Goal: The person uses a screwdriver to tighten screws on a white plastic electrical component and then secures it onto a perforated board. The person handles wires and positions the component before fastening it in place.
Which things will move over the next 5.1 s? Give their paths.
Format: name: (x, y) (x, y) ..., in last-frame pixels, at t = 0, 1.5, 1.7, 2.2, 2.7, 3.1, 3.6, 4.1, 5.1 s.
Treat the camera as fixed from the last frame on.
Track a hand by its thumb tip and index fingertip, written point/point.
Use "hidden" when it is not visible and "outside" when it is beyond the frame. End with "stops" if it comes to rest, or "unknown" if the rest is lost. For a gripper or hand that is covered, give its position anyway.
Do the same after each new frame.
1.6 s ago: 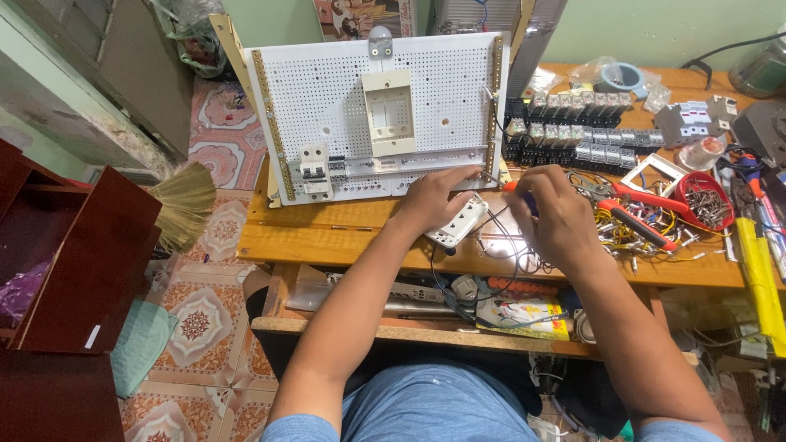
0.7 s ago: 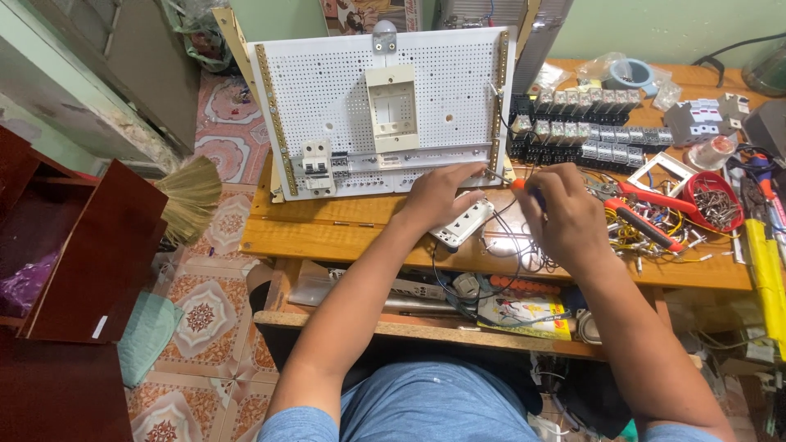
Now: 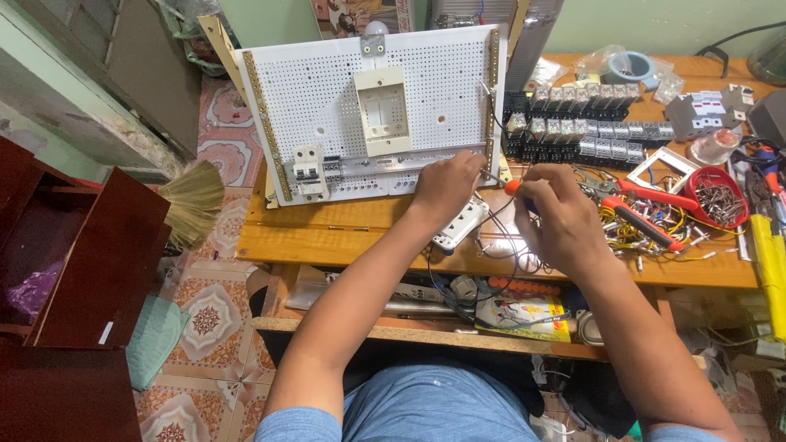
orange and blue screwdriver: (517, 189) (516, 194) (518, 193) (551, 186) (581, 182) (598, 195) (584, 197) (579, 199) (568, 194)
left hand: (474, 175)/(480, 168) (475, 175)/(473, 178) (475, 174)/(475, 176) (485, 155)/(483, 146) (479, 168)/(456, 93) (390, 157)/(376, 53) (374, 158)/(368, 65) (370, 147)/(357, 52) (369, 142)/(362, 45)
right hand: (520, 201)/(520, 195) (518, 207)/(521, 204) (519, 205)/(523, 203) (576, 202)/(597, 201) (620, 201)/(649, 202) (640, 215)/(667, 213) (625, 211)/(650, 211) (621, 211)/(643, 210) (609, 203)/(636, 202)

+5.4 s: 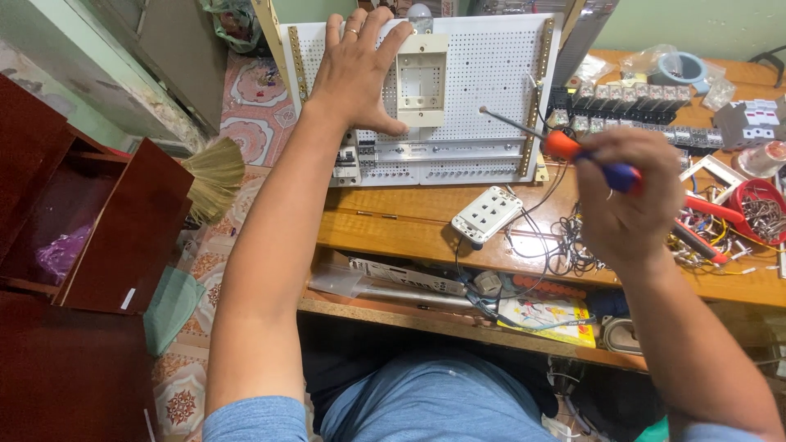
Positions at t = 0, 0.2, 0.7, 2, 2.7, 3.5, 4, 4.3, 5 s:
orange and blue screwdriver: (561, 145) (497, 102) (460, 71) hidden hidden hidden hidden hidden hidden
right hand: (587, 154)/(602, 158) (517, 111)/(515, 107) (471, 76)/(471, 78) (430, 75)/(437, 55) (434, 73)/(437, 57) (426, 74)/(437, 61) (414, 78)/(436, 58) (412, 77)/(427, 54) (427, 76)/(437, 71)

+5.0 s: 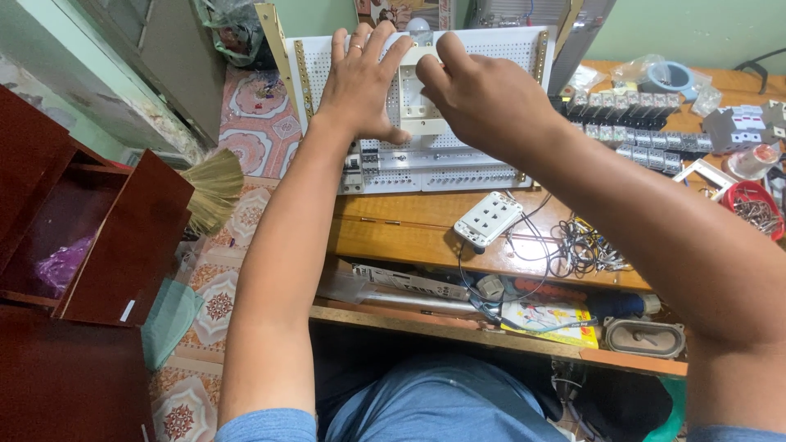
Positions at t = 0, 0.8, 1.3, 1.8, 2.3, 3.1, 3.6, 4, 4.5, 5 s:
right hand: (433, 84)/(442, 79) (433, 89)/(435, 77) (439, 89)/(443, 83) (442, 92)/(450, 82) (442, 92)/(458, 80) (436, 69)/(468, 53) (430, 76)/(465, 52) (427, 74)/(463, 59) (429, 70)/(463, 60) (443, 76)/(455, 50)

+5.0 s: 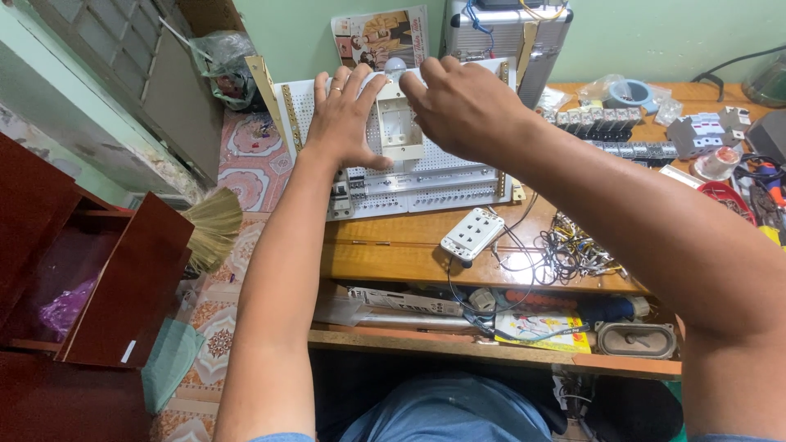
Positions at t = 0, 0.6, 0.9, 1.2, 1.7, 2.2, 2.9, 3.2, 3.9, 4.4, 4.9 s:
orange and blue screwdriver: hidden hidden (417, 100) (421, 101) hidden hidden (540, 163) (528, 197) (537, 199) (529, 209) (520, 210)
left hand: (395, 168)/(385, 75) (394, 169)/(384, 75) (394, 169)/(384, 76) (393, 168)/(383, 76) (393, 167)/(383, 78) (394, 169)/(383, 78) (416, 151)/(394, 71) (488, 185)/(495, 175) (489, 197)/(492, 192) stops
right hand: (412, 106)/(422, 84) (410, 110)/(430, 95) (418, 94)/(424, 77) (410, 110)/(442, 94) (404, 114)/(430, 100) (397, 105)/(432, 101) (534, 163)/(557, 151) (531, 199)/(545, 189) (544, 203)/(557, 195) (532, 216)/(541, 210) (521, 220)/(519, 213)

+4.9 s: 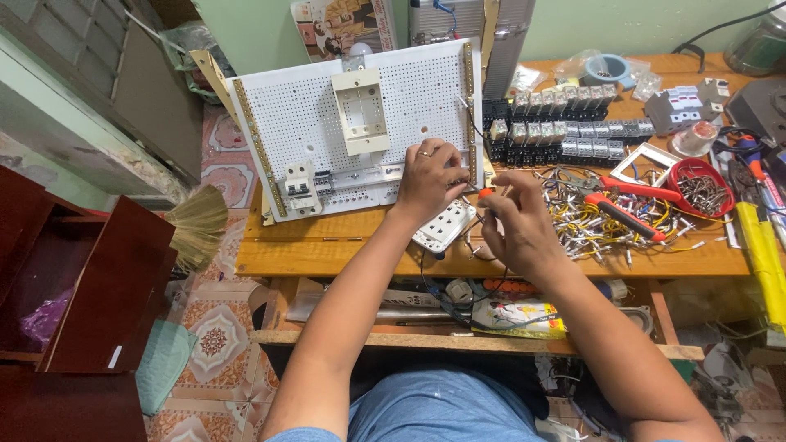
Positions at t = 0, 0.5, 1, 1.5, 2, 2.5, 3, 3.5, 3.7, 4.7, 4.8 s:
right hand: (490, 207)/(486, 200) (493, 206)/(489, 195) (490, 200)/(493, 190) (500, 200)/(502, 186) (497, 204)/(492, 188) (492, 206)/(483, 188) (494, 201)/(497, 189) (494, 207)/(495, 188) (500, 198)/(498, 182) (499, 202)/(499, 187) (501, 201)/(502, 187)

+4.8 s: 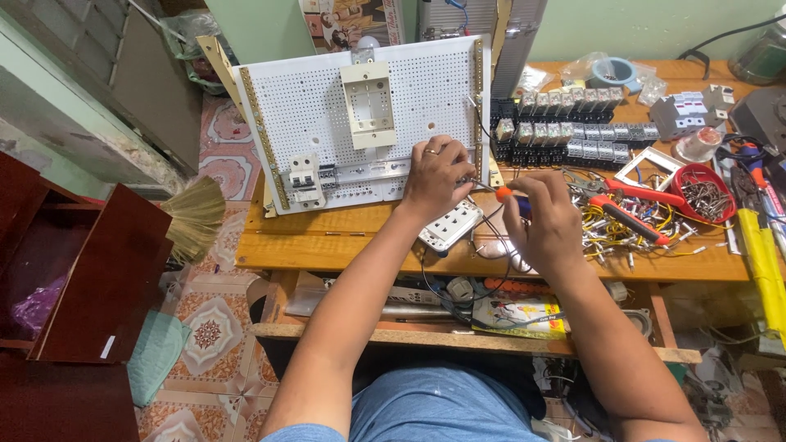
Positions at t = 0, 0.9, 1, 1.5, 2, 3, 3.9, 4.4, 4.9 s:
right hand: (508, 199)/(510, 185) (504, 205)/(501, 192) (503, 207)/(501, 195) (505, 208)/(505, 192) (508, 205)/(505, 195) (508, 216)/(508, 202) (507, 207)/(511, 193) (508, 204)/(509, 188) (501, 203)/(503, 195)

